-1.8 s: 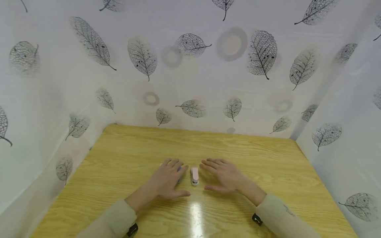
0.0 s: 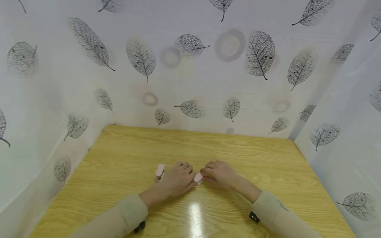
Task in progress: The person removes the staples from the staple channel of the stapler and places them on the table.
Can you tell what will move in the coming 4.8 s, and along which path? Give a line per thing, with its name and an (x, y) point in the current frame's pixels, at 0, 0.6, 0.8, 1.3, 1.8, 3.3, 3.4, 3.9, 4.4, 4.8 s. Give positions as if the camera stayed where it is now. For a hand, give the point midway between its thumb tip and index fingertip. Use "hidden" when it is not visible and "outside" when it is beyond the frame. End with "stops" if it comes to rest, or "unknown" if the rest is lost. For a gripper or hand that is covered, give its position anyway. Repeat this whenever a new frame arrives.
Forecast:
small pink stapler: (199, 178) (210, 178) (215, 178) (227, 175) (234, 173) (233, 172) (232, 172) (233, 172) (233, 172) (235, 170)
left hand: (195, 180) (204, 178) (209, 178) (221, 175) (228, 172) stops
right hand: (202, 178) (214, 179) (220, 178) (232, 176) (239, 173) (231, 173) (230, 172) (231, 172) (231, 172) (237, 168)

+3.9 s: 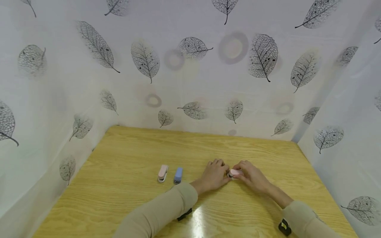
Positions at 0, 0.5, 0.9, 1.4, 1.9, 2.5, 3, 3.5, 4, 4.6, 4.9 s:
small pink stapler: (235, 174) (235, 174) (238, 172) (237, 173) (237, 174) (240, 174) (241, 174) (241, 172) stops
right hand: (233, 174) (234, 174) (239, 169) (239, 170) (238, 171) (247, 170) (251, 171) (250, 166) (250, 162) (251, 164) (244, 168)

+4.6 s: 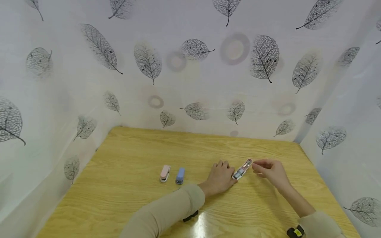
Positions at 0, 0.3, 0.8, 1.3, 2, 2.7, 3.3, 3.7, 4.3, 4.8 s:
left hand: (234, 180) (234, 180) (234, 179) (234, 180) (234, 180) (234, 180) (234, 181) (233, 179) (203, 167) (179, 178)
right hand: (253, 164) (246, 169) (240, 174) (239, 175) (241, 173) (253, 182) (251, 187) (253, 182) (233, 170) (203, 172)

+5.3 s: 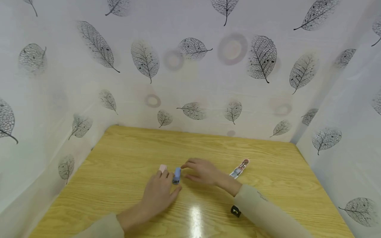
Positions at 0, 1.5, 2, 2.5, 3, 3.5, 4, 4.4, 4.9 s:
small blue stapler: (177, 175) (195, 176) (204, 173) (207, 172) (207, 172) (207, 172) (209, 170) (211, 170) (212, 170)
left hand: (176, 184) (190, 179) (199, 174) (202, 173) (202, 177) stops
right hand: (183, 173) (197, 176) (206, 173) (209, 172) (206, 173) (206, 173) (210, 170) (214, 169) (218, 168)

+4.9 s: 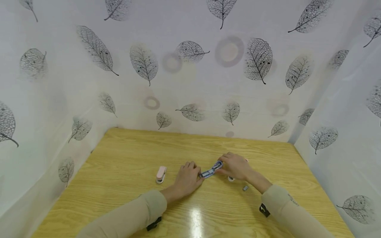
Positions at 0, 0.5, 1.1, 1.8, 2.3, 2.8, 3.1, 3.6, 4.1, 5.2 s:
right hand: (217, 168) (219, 168) (217, 165) (221, 162) (215, 168) (208, 170) (208, 172) (206, 172) (207, 171) (212, 184)

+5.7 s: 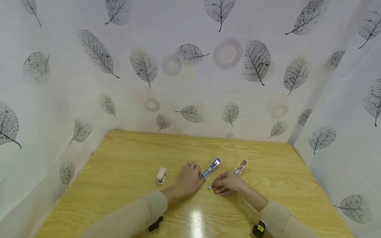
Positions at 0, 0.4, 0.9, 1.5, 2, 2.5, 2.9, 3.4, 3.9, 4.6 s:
small pink stapler: (161, 176) (161, 176) (161, 176) (161, 176) (162, 175) (169, 176) (172, 176) (172, 176) (173, 176) (176, 175)
left hand: (201, 179) (193, 177) (166, 176) (157, 182) (159, 182) (166, 182) stops
right hand: (212, 185) (206, 180) (186, 174) (167, 173) (165, 172) (168, 175) (174, 176) (171, 177) (172, 175) (179, 170)

